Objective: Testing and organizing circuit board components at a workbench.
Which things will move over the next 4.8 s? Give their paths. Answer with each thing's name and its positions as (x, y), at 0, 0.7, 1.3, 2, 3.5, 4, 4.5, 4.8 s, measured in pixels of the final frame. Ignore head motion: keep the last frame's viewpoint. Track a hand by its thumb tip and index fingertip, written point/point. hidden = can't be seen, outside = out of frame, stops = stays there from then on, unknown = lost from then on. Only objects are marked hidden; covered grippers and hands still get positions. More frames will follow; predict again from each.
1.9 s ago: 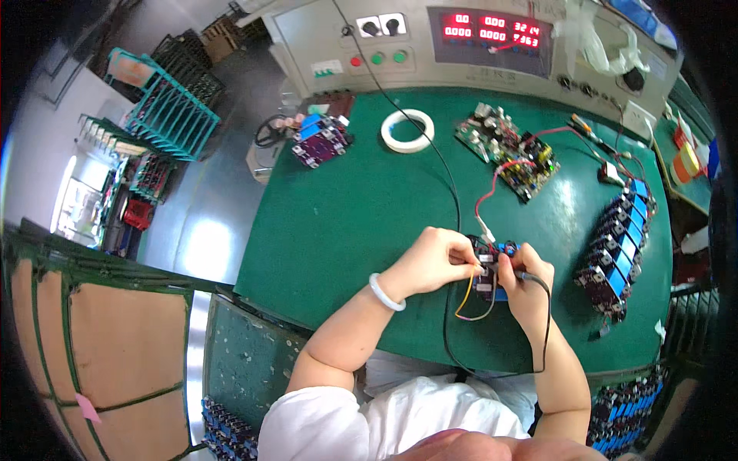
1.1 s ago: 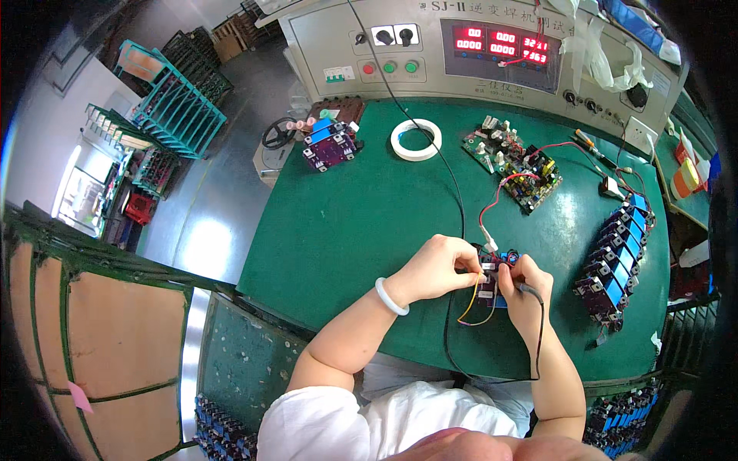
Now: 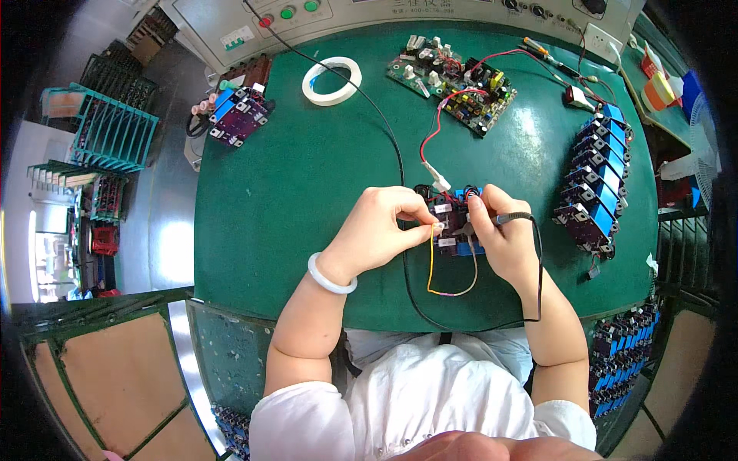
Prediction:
purple circuit module with blue capacitors: (451, 222) (451, 222) (451, 222) (451, 222) (465, 224) (496, 276) (561, 243) (567, 234)
gray oscilloscope probe with yellow ground lead: (498, 219) (498, 216) (508, 212) (464, 208) (495, 240) (511, 298) (555, 264) (555, 256)
red power cable with white connector: (436, 176) (436, 176) (436, 176) (433, 161) (415, 169) stops
left hand: (436, 231)/(431, 225) (440, 231)/(433, 224) (443, 226)/(435, 220) (435, 161)/(439, 162) (443, 250)/(451, 187) (457, 288)/(488, 234) (527, 232)/(533, 217) (536, 230)/(537, 213)
right hand: (469, 200)/(481, 219) (472, 197)/(484, 218) (481, 192)/(494, 217) (457, 206)/(447, 176) (476, 257)/(500, 191) (497, 293)/(527, 260) (548, 264)/(578, 253) (551, 257)/(578, 251)

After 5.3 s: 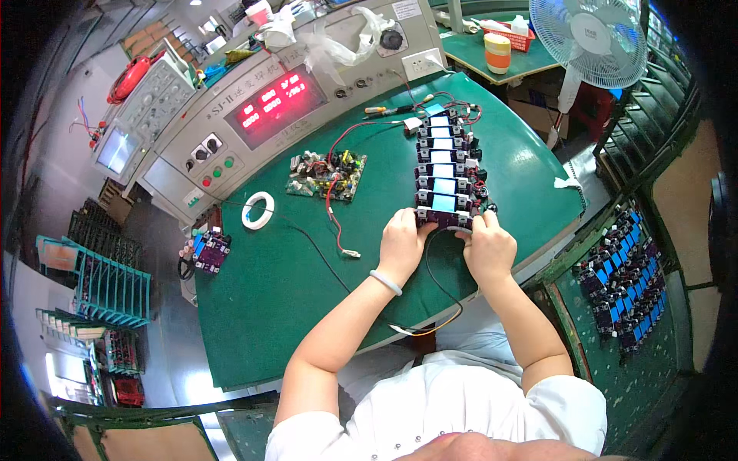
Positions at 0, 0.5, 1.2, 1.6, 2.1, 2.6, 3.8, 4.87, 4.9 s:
purple circuit module with blue capacitors: (444, 213) (445, 198) stops
purple circuit module with blue capacitors: (212, 254) (212, 254) (220, 246) (220, 269) (240, 311) (255, 334) (409, 261) (389, 263) (386, 263)
purple circuit module with blue capacitors: hidden hidden (216, 234) (222, 259) (230, 292) stops
gray oscilloscope probe with yellow ground lead: (460, 229) (474, 228) (445, 313) (447, 308) (443, 314) (444, 313) (438, 280) (422, 272) (417, 272)
red power cable with white connector: (351, 254) (351, 254) (351, 254) (351, 254) (351, 254) (351, 254) (351, 254) (387, 248) (385, 249)
left hand: (434, 224)/(418, 221) (413, 226)/(392, 203) (223, 254)/(218, 229) (217, 274)/(217, 260) (242, 323)/(235, 309) (263, 352)/(244, 345) (370, 274)/(372, 261) (360, 259)/(363, 246) (358, 259)/(360, 247)
right hand: (463, 234)/(478, 231) (465, 228)/(482, 219) (428, 292)/(435, 293) (430, 289)/(438, 291) (426, 295)/(435, 296) (426, 294)/(434, 296) (434, 276)/(425, 258) (406, 279)/(400, 262) (400, 279)/(396, 260)

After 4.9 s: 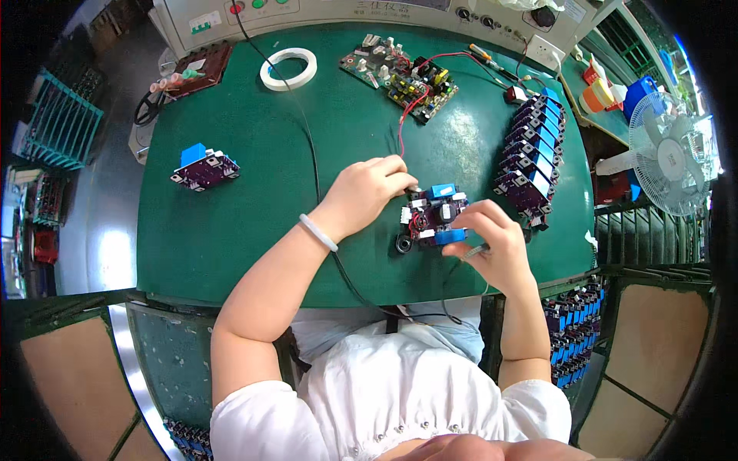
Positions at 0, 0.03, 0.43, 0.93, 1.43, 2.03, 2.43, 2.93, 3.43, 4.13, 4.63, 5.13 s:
purple circuit module with blue capacitors: (436, 217) (436, 217) (427, 214) (431, 210) stops
gray oscilloscope probe with yellow ground lead: (475, 250) (475, 249) (422, 235) (426, 224) (416, 216) (416, 219) (411, 213) (554, 253) (487, 228) (472, 218) (483, 214) (480, 211)
red power cable with white connector: (409, 187) (408, 187) (397, 183) (404, 189) (402, 189) (401, 191) (403, 187) (385, 174) stops
left hand: (401, 193)/(414, 181) (398, 191)/(410, 180) (384, 186)/(398, 179) (387, 189)/(405, 182) (392, 188)/(403, 179) (393, 190)/(401, 180) (391, 191)/(399, 182) (426, 343)/(424, 328) (390, 271)/(413, 263) (373, 210)/(381, 200) (376, 208)/(392, 203) (388, 213)/(391, 202)
right hand: (450, 245)/(460, 227) (448, 244)/(461, 224) (411, 230)/(414, 214) (409, 215)/(420, 199) (406, 211)/(418, 197) (406, 212)/(414, 195) (406, 213)/(413, 196) (548, 213)/(530, 209) (510, 196)/(472, 177) (499, 185)/(460, 177) (517, 189)/(468, 202) (456, 196)/(465, 208)

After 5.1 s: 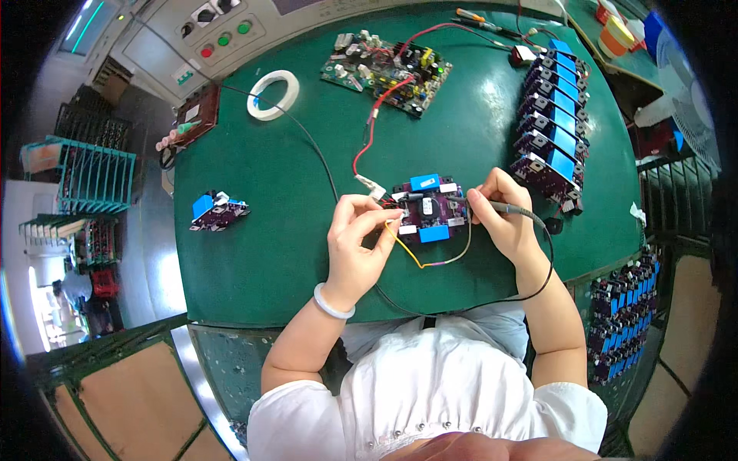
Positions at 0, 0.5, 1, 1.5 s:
right hand: (469, 193)/(483, 204) (480, 190)/(494, 201) (495, 183)/(507, 207) (505, 182)/(503, 206)

